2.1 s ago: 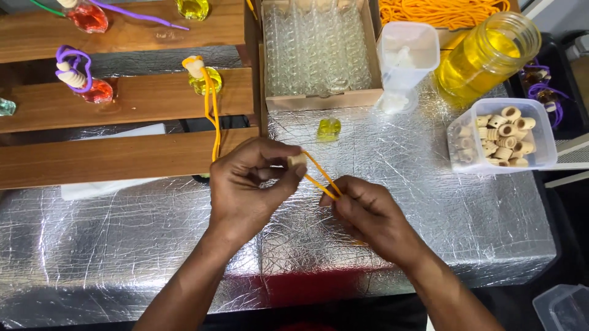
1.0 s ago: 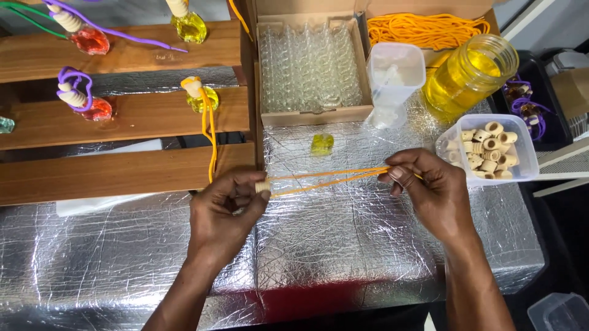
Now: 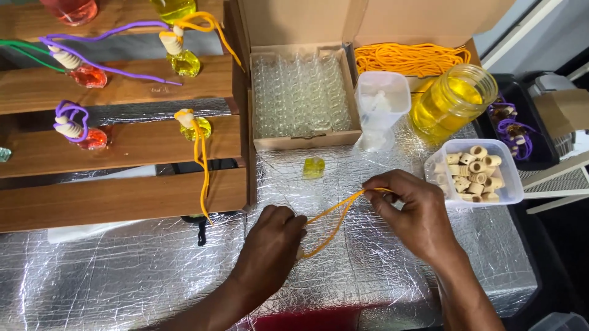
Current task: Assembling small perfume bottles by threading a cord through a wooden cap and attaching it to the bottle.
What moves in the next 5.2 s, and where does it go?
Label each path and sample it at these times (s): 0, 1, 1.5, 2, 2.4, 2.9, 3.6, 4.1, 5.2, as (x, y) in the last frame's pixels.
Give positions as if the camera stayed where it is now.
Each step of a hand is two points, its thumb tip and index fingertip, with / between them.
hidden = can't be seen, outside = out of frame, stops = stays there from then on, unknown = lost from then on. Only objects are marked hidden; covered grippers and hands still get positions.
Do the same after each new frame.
orange cord: (337, 216) (333, 204) (327, 205) (322, 207) (331, 207) (341, 207) (333, 207) (335, 196) (331, 176)
ribbed wooden cap: hidden hidden hidden hidden hidden (265, 229) (262, 233) hidden (329, 205)
left hand: (298, 235)/(303, 225) (300, 242)/(301, 224) (295, 244)/(299, 218) (276, 248)/(286, 218) (334, 213)/(336, 215) (337, 215)/(340, 220) (333, 210)/(338, 213) (335, 204)/(343, 209) (328, 187)/(333, 186)
right hand: (367, 196)/(365, 190) (367, 189)/(367, 177) (362, 183)/(356, 176) (366, 188)/(367, 189) (356, 215)/(333, 202) (400, 97)/(399, 98) (413, 82)/(417, 91) (336, 188)/(339, 183) (327, 213)/(349, 147)

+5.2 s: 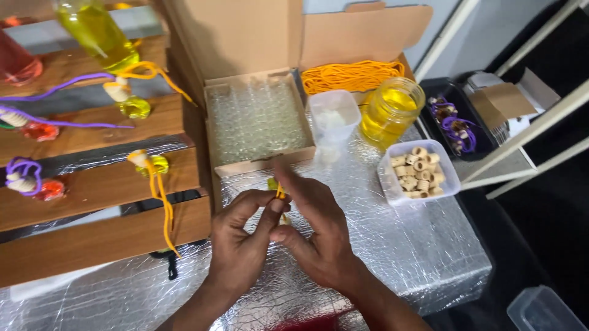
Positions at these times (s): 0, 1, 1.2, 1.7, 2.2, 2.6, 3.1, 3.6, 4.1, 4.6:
orange cord: (280, 193) (264, 199) (256, 202) (241, 174) (207, 161) (165, 179) (211, 150) (290, 153) (277, 188) (284, 197)
ribbed wooden cap: (284, 220) (265, 227) (261, 228) (261, 222) (227, 235) (206, 239) (209, 211) hidden hidden hidden
left hand: (281, 203)/(287, 202) (266, 206)/(275, 210) (255, 195)/(265, 203) (232, 157)/(249, 158) (185, 139)/(220, 136) (131, 140)/(172, 137) (215, 146)/(235, 151) (289, 166)/(296, 173) (274, 196)/(276, 202) (282, 207)/(288, 202)
right hand: (276, 228)/(290, 166) (399, 174)/(389, 164) (417, 173)/(410, 158) (291, 234)/(288, 183) (210, 250)/(206, 232) (198, 248)/(195, 248) (324, 194)/(317, 172) (320, 165)/(314, 139) (338, 168)/(331, 152) (408, 191)/(391, 155)

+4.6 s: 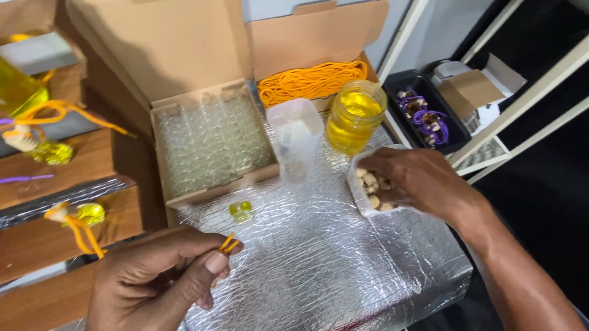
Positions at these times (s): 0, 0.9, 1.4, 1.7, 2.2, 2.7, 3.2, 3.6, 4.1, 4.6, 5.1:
orange cord: (227, 246) (223, 236) (230, 239) (233, 234) (235, 230) (240, 230) (245, 234) (248, 233) (247, 231) (249, 226) (249, 218)
left hand: (223, 259)/(233, 250) (219, 250)/(229, 236) (224, 250)/(234, 248) (225, 247)/(238, 249) (228, 244)/(240, 241) (233, 243)/(244, 241) (235, 247)/(246, 243) (238, 246)/(249, 247) (238, 245)/(248, 246) (240, 239)/(251, 245) (244, 229)/(247, 243)
right hand: (379, 200)/(358, 164) (386, 181)/(382, 174) (368, 204)/(374, 199) (372, 205)/(373, 202) (375, 202)/(375, 203) (375, 207)/(369, 202) (372, 203)/(374, 199) (373, 204)/(378, 206) (380, 206)/(385, 211) (376, 193)/(372, 191) (359, 212)/(351, 199)

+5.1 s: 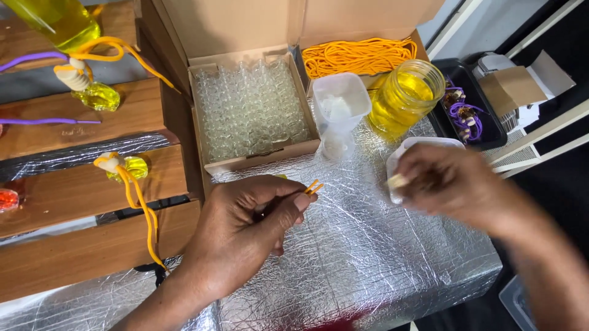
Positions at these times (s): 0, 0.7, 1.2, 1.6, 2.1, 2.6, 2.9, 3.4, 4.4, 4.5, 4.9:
orange cord: (313, 188) (309, 180) (307, 179) (309, 180) (308, 179) (305, 176) (318, 188) (333, 219) (338, 229) stops
ribbed wooden cap: (398, 182) (339, 201) (388, 175) (352, 195) (337, 198) (349, 210) (415, 197) (344, 223) (341, 218) (338, 215) (336, 214)
left hand: (309, 199)/(308, 214) (304, 190)/(311, 198) (303, 190)/(310, 192) (306, 191)/(309, 199) (303, 189)/(309, 197) (300, 187)/(304, 200) (313, 199)/(320, 211) (342, 232)/(349, 205) (322, 222)/(341, 207) (320, 219)/(340, 205) (314, 218)/(332, 203)
right hand: (404, 198)/(397, 183) (341, 209)/(331, 196) (377, 194)/(383, 172) (354, 205)/(344, 186) (331, 211)/(336, 201) (352, 216)/(342, 205) (420, 200)/(401, 183) (356, 223)/(345, 212) (351, 224)/(348, 212) (348, 225)/(345, 209) (340, 230)/(345, 210)

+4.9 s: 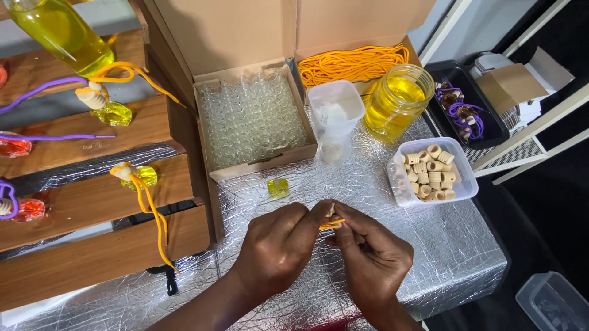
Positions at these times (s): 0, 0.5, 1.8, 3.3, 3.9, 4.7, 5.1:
orange cord: (330, 225) (332, 228) (339, 242) (264, 225) (298, 223) (294, 213) (304, 212)
ribbed wooden cap: (330, 211) (333, 214) (340, 221) hidden hidden hidden hidden
left hand: (311, 216)/(325, 200) (313, 219)/(326, 204) (321, 224)/(338, 212) (261, 223)/(275, 231) (290, 214)/(300, 228) (285, 206)/(301, 222) (291, 207)/(311, 222)
right hand: (335, 226)/(339, 207) (338, 220)/(338, 208) (347, 231)/(347, 234) (417, 201)/(412, 190) (410, 193)/(398, 182) (414, 196)/(413, 192) (418, 190)/(427, 194)

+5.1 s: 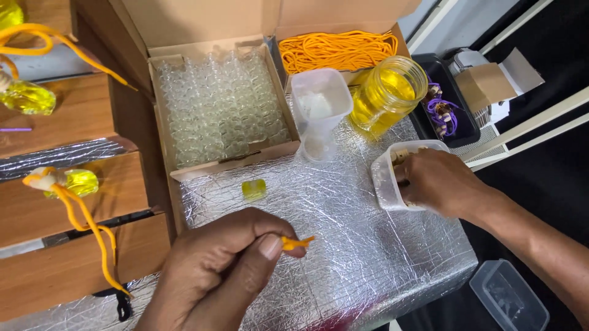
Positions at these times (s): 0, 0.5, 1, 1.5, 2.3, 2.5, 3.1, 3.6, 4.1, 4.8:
orange cord: (294, 244) (298, 214) (290, 197) (278, 192) (283, 197) (283, 191) (280, 193) (283, 196) (270, 218) (269, 213)
small wooden bead: hidden hidden (360, 183) (310, 178) (308, 192) (314, 183) (310, 187) (305, 180) (300, 197) (301, 196)
left hand: (280, 240)/(302, 252) (285, 218)/(303, 230) (277, 202)/(289, 213) (261, 197)/(266, 197) (266, 202)/(275, 183) (267, 199)/(275, 186) (276, 201)/(279, 185) (279, 204)/(284, 195) (259, 223)/(286, 233) (260, 223)/(266, 247)
right hand: (401, 193)/(410, 198) (402, 189)/(391, 191) (367, 188)/(361, 186) (308, 193)/(303, 156) (308, 207)/(307, 184) (303, 196)/(316, 177) (293, 193)/(313, 182) (295, 189)/(305, 173) (299, 209)/(293, 186) (291, 205)/(299, 189)

